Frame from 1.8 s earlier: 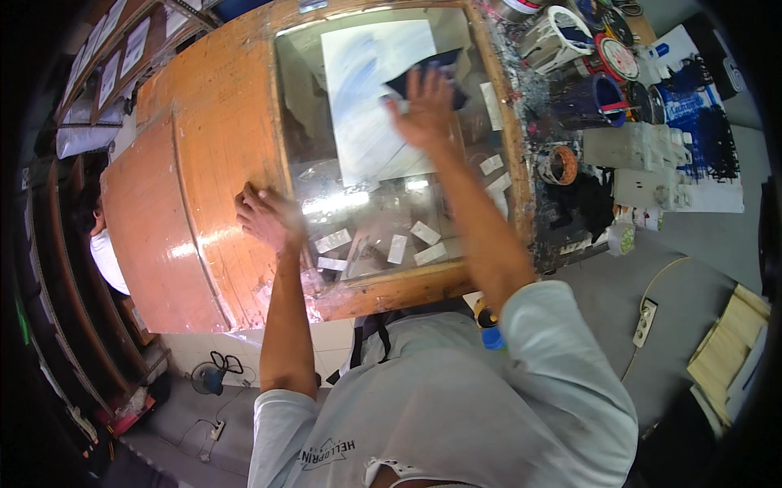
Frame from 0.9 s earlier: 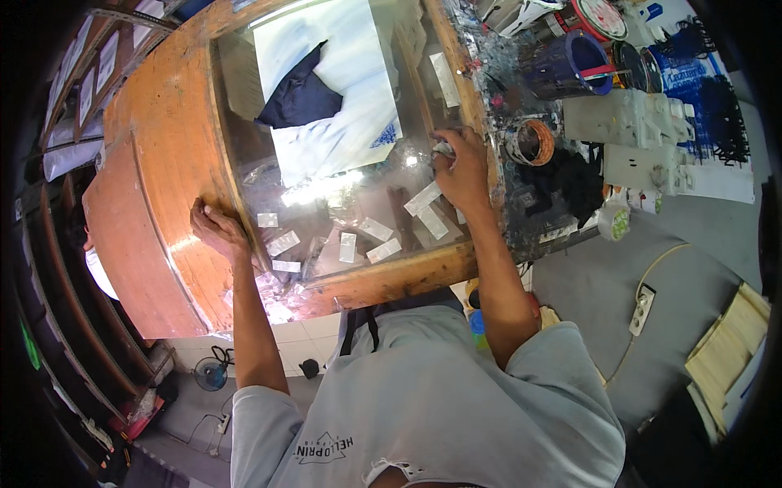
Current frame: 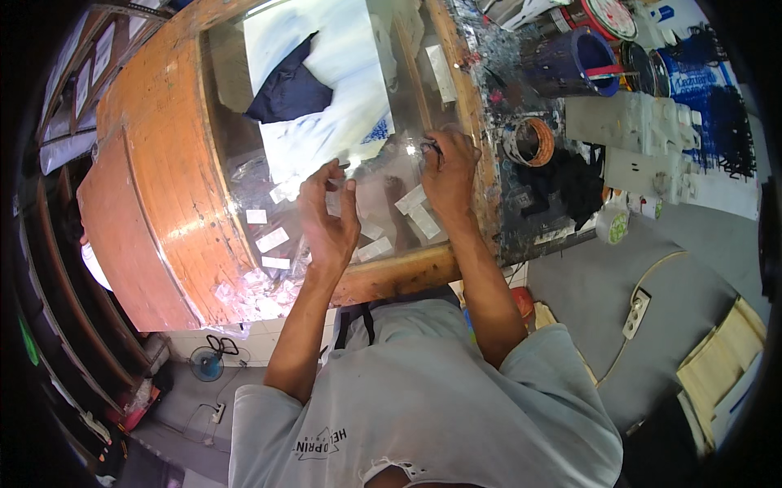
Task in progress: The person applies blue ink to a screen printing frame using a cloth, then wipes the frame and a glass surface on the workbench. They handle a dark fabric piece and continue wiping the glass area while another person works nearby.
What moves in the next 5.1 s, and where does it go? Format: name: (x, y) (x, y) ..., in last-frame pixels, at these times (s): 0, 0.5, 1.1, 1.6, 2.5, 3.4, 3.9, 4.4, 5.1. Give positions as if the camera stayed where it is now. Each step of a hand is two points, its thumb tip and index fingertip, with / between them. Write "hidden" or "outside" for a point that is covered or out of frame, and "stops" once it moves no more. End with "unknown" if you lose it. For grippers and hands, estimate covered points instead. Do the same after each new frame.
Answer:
left hand: (350, 185)/(336, 164) (363, 163)/(354, 134) (367, 158)/(363, 125) (400, 146)/(408, 114) (414, 150)/(432, 111) (365, 182)/(342, 144) (326, 214)/(289, 190) (334, 215)/(295, 189) (416, 165)/(434, 141)
right hand: (430, 153)/(428, 135) (428, 153)/(426, 136) (435, 151)/(428, 135) (439, 155)/(429, 135) (451, 146)/(445, 130) (446, 145)/(433, 139) (442, 146)/(435, 136) (448, 141)/(444, 132) (443, 165)/(443, 153)

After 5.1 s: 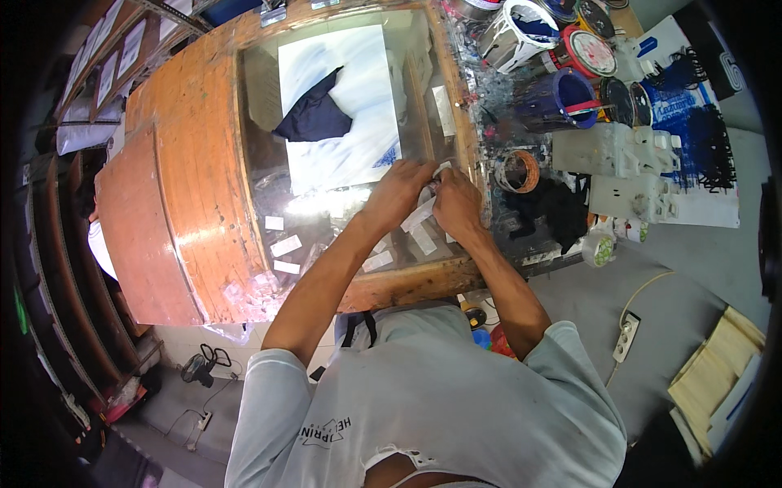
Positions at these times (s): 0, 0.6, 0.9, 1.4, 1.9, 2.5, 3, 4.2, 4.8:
strip of clear tape: (434, 174) (292, 268) (215, 314) (202, 313) (202, 308) hidden hidden hidden hidden
left hand: (418, 189)/(434, 169) (271, 293)/(278, 280) (217, 316)/(213, 314) (194, 315)/(194, 304) (199, 308)/(208, 301) (240, 252)/(199, 230) (251, 263)/(226, 225) (334, 198)/(347, 166) (326, 192)/(357, 166)
right hand: (441, 191)/(442, 180) (439, 200)/(438, 181) (366, 192)/(362, 170) (354, 202)/(353, 186) (349, 201)/(349, 187) (347, 199)/(346, 190) (347, 198)/(349, 187) (390, 207)/(396, 197) (383, 207)/(390, 199)

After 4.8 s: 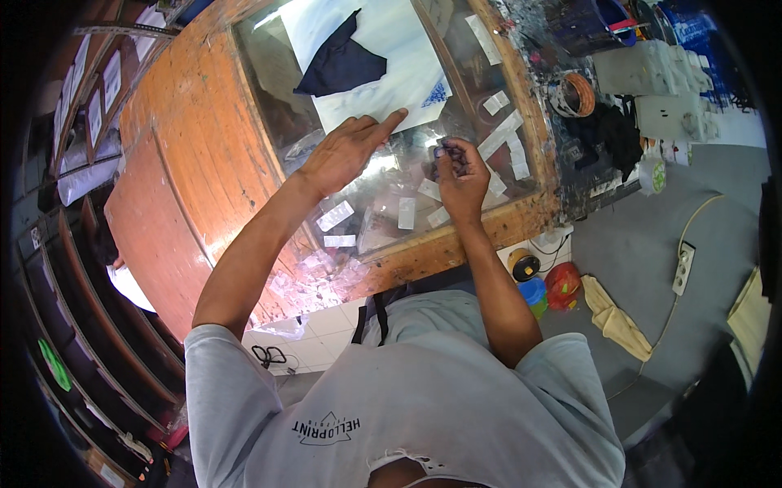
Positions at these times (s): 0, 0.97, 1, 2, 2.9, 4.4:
left hand: (369, 147)/(403, 109) (372, 143)/(389, 100) (372, 144)/(390, 101) (366, 143)/(381, 106) (304, 234)/(258, 217) (285, 212)/(251, 194)
right hand: (438, 153)/(443, 143) (435, 152)/(441, 143) (435, 151)/(441, 143) (435, 151)/(440, 142) (393, 144)/(398, 138) (319, 167)/(304, 158)

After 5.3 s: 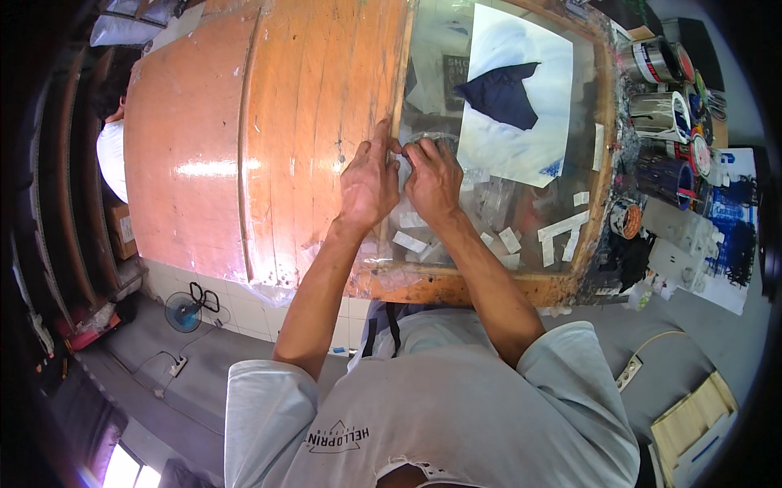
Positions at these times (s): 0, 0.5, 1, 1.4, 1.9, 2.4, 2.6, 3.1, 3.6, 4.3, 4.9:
navy blue cloth piece: (501, 94) (501, 94) (501, 94) (501, 94) (501, 94) (501, 94) (501, 94) (501, 94) (501, 94) (501, 94) (518, 188)
left hand: (390, 166)/(385, 118) (394, 162)/(390, 115) (395, 160)/(377, 112) (396, 153)/(403, 108) (357, 176)/(314, 142) (349, 195)/(307, 165) (345, 194)/(306, 165) (373, 169)/(345, 131) (400, 185)/(370, 139) (480, 247)/(476, 217) (362, 272)/(334, 256)
right hand: (417, 168)/(407, 152) (413, 165)/(404, 150) (419, 166)/(414, 154) (424, 158)/(419, 144) (414, 158)/(407, 145) (414, 158)/(410, 144) (408, 152)/(404, 142) (407, 162)/(401, 149) (420, 171)/(411, 167) (573, 180)/(570, 162) (505, 214)/(507, 165)

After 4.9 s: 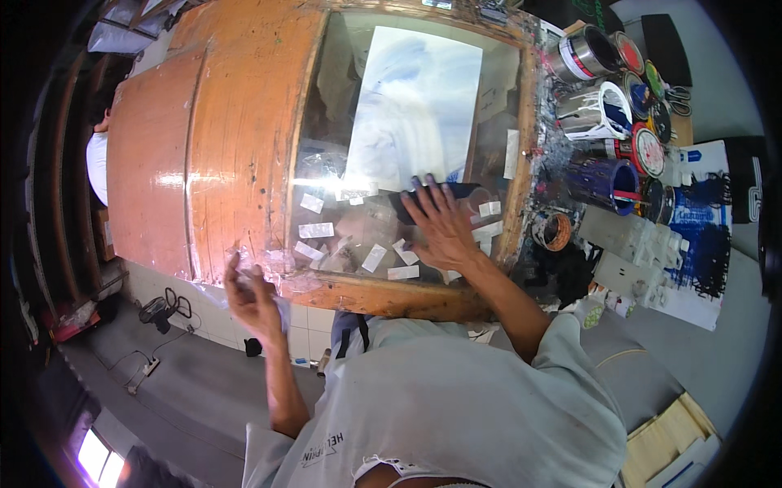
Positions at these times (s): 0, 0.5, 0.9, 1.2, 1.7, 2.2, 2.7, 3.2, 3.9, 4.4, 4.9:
navy blue cloth piece: (428, 201) (474, 120) (409, 40) (347, 114) (483, 150) (501, 128) (336, 173) hidden hidden hidden hidden
crumpled black rag: (569, 270) (569, 270) (569, 270) (569, 270) (569, 270) (569, 270) (569, 270) (569, 270) (568, 270) (523, 247) (500, 106)
clear plastic trash bag: (215, 296) (215, 296) (215, 296) (215, 296) (215, 296) (215, 296) (209, 286) (213, 261) (218, 283) (220, 294) (220, 294)
left hand: (257, 269)/(240, 255) (194, 263)/(195, 237) (186, 272)/(171, 258) (198, 269)/(178, 246) (185, 223)/(188, 201) (171, 328)/(161, 316) (209, 319)/(211, 310) (222, 264)/(223, 261) (216, 271)/(207, 262) (174, 273)/(156, 287) (248, 169)/(220, 157)
right hand: (411, 226)/(410, 179) (429, 133)/(463, 101) (369, 54)/(402, 24) (319, 151)/(331, 104) (435, 159)/(463, 126) (497, 134)/(492, 116) (335, 179)/(330, 152) (215, 277)/(218, 266) (543, 256)/(558, 248) (534, 248)/(534, 241) (467, 103)/(500, 88)

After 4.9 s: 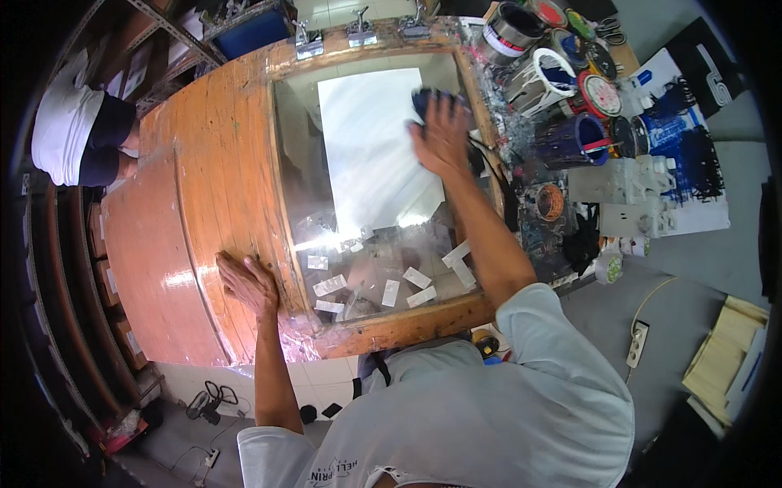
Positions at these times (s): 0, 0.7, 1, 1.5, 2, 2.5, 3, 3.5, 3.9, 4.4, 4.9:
crumpled black rag: (442, 113) (386, 131) (439, 145) (430, 71) (311, 133) (362, 199) (414, 215) (470, 170) (377, 205) (337, 254) (310, 182)
right hand: (413, 124)/(436, 97) (369, 158)/(369, 121) (423, 163)/(425, 129) (427, 78)/(427, 59) (306, 157)/(289, 136) (365, 222)/(349, 198) (404, 228)/(404, 197) (455, 176)/(466, 146) (384, 226)/(367, 217) (343, 268)/(322, 263) (320, 194)/(300, 184)

